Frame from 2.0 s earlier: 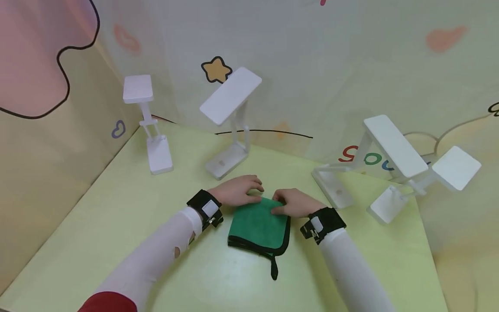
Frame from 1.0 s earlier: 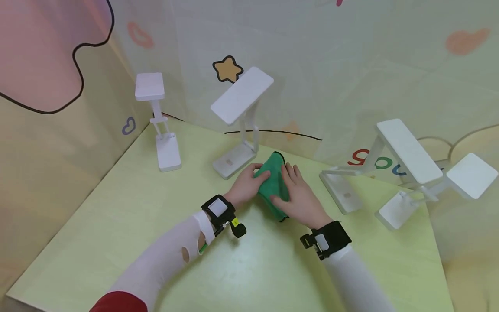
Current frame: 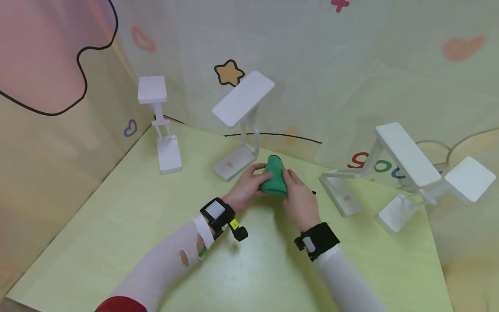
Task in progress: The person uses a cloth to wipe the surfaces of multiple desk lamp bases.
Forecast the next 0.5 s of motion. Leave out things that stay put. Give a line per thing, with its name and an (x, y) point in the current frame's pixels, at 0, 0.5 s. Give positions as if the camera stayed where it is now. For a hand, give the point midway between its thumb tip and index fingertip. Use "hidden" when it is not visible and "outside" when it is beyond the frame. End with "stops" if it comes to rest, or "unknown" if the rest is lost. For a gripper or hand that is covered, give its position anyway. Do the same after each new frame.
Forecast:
green cloth with black trim: (274, 176) (286, 170)
left hand: (269, 168) (192, 150)
right hand: (288, 179) (299, 171)

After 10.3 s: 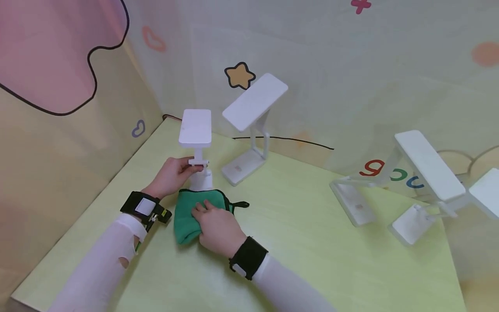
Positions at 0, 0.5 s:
green cloth with black trim: (197, 212) (198, 194)
right hand: (207, 213) (207, 191)

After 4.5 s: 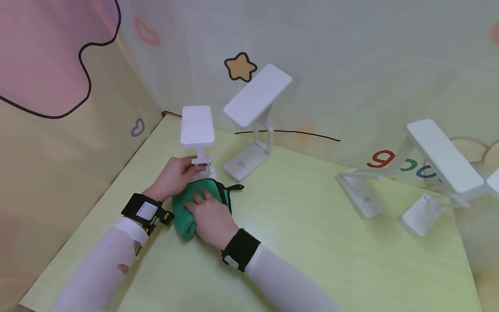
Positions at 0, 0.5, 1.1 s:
green cloth with black trim: (196, 204) (207, 210) (203, 211)
right hand: (201, 205) (213, 208) (214, 209)

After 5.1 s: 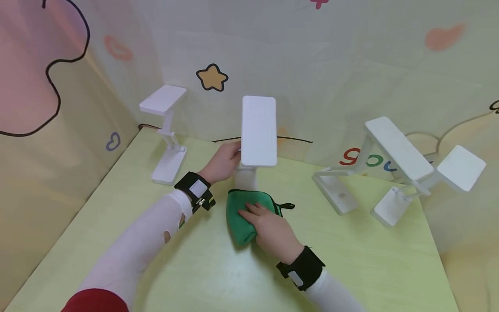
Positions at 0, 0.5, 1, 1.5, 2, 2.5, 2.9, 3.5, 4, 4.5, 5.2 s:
green cloth with black trim: (249, 214) (240, 193) (251, 198) (236, 199) (254, 190) (249, 212) (239, 190) (256, 204) (238, 209) (240, 190) (254, 216)
right hand: (255, 211) (243, 194) (256, 198) (239, 199) (260, 191) (252, 210) (241, 187) (260, 204) (240, 209) (248, 187) (255, 213)

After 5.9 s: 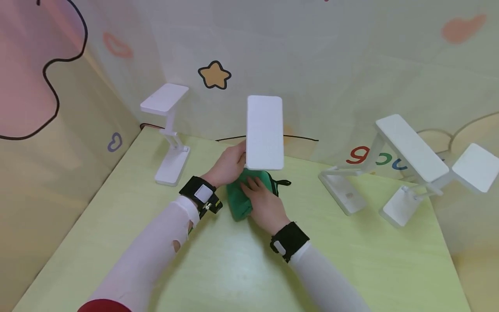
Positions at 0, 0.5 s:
green cloth with black trim: (247, 192) (256, 212)
right hand: (252, 190) (257, 211)

